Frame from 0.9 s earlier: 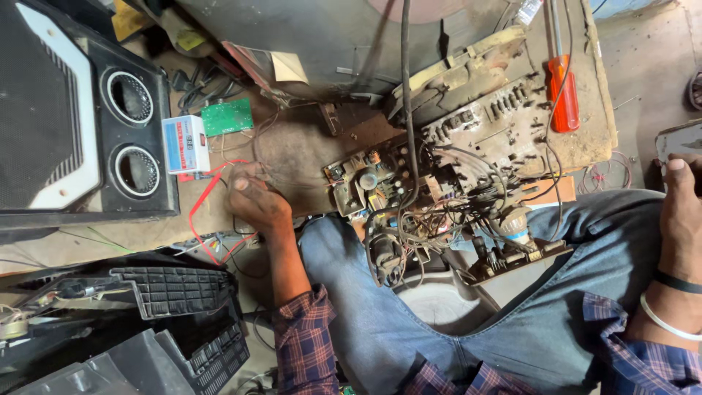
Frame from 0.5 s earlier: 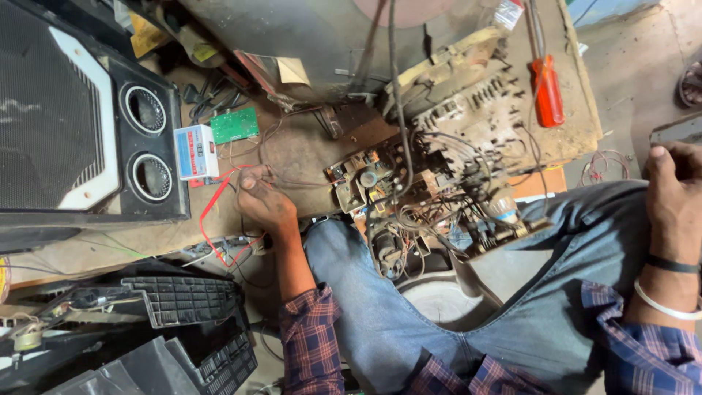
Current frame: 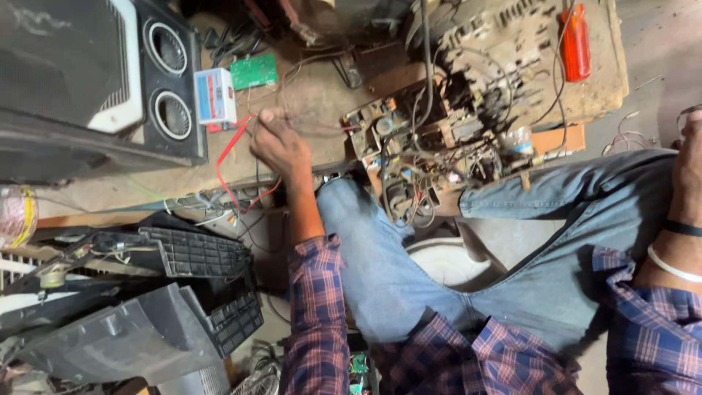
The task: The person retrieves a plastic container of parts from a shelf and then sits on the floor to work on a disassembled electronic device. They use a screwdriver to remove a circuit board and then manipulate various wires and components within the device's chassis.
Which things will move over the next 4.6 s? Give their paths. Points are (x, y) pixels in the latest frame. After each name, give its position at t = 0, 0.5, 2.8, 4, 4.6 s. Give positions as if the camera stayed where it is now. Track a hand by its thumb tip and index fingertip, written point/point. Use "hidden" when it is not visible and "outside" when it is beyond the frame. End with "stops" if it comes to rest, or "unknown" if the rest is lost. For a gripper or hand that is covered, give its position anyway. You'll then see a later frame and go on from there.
brown TV circuit board with wires: (417, 151) (417, 151) (417, 151) (424, 165) (423, 182)
left hand: (264, 110)/(285, 115) (269, 94)/(287, 103) (276, 126)/(298, 111) (344, 131)/(339, 123) (341, 145)/(337, 144)
right hand: (674, 121)/(674, 117) (664, 144)/(670, 138) (614, 176)/(646, 143) (512, 239)/(521, 170) (509, 263)/(535, 207)

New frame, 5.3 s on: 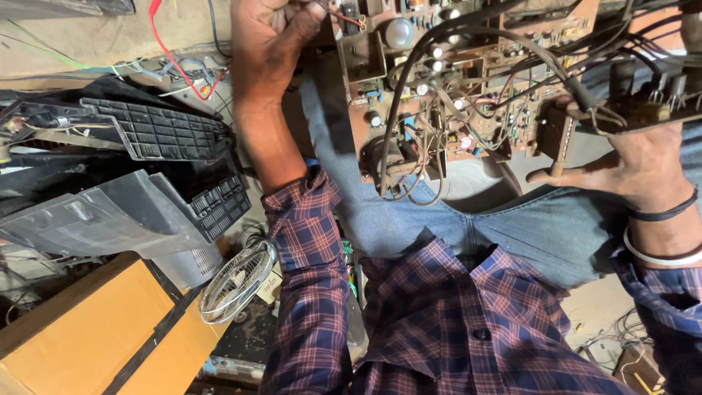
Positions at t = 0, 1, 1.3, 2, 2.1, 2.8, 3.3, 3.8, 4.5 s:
brown TV circuit board with wires: (450, 79) (435, 89) (424, 98) (425, 101) (426, 100) (434, 89) (425, 91) (422, 91) (449, 95)
left hand: (322, 6)/(318, 11) (314, 19)/(313, 5) (311, 18)/(312, 8) (327, 9)/(315, 12) (325, 10)/(314, 12) (314, 13)/(315, 7) (294, 27)/(298, 10) (293, 20)/(288, 21) (309, 19)/(307, 16)
right hand: (535, 175)/(569, 101) (525, 179)/(563, 111) (523, 184)/(560, 120) (525, 195)/(565, 120) (524, 193)/(565, 122) (531, 189)/(576, 112) (532, 189)/(567, 95) (532, 183)/(566, 90) (543, 181)/(575, 96)

